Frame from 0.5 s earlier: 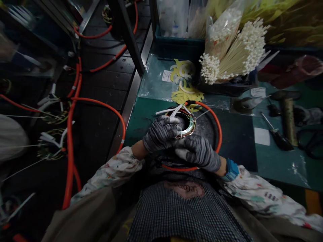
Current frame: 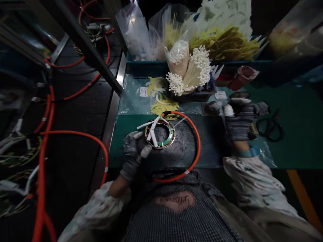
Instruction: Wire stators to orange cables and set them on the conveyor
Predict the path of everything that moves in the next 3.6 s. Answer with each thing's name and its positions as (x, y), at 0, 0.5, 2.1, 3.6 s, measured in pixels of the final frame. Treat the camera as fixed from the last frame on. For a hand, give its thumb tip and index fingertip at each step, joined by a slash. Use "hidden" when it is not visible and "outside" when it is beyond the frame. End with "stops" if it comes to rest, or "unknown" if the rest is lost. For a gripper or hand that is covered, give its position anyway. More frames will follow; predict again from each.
stator ring with orange cable: (160, 133) (163, 132) (184, 140) (183, 138)
small white glue bottle: (215, 106) (217, 120) (199, 151) (217, 106)
left hand: (149, 142)/(144, 134) (160, 127)/(157, 118) (191, 129)/(192, 123) (182, 144)/(187, 128)

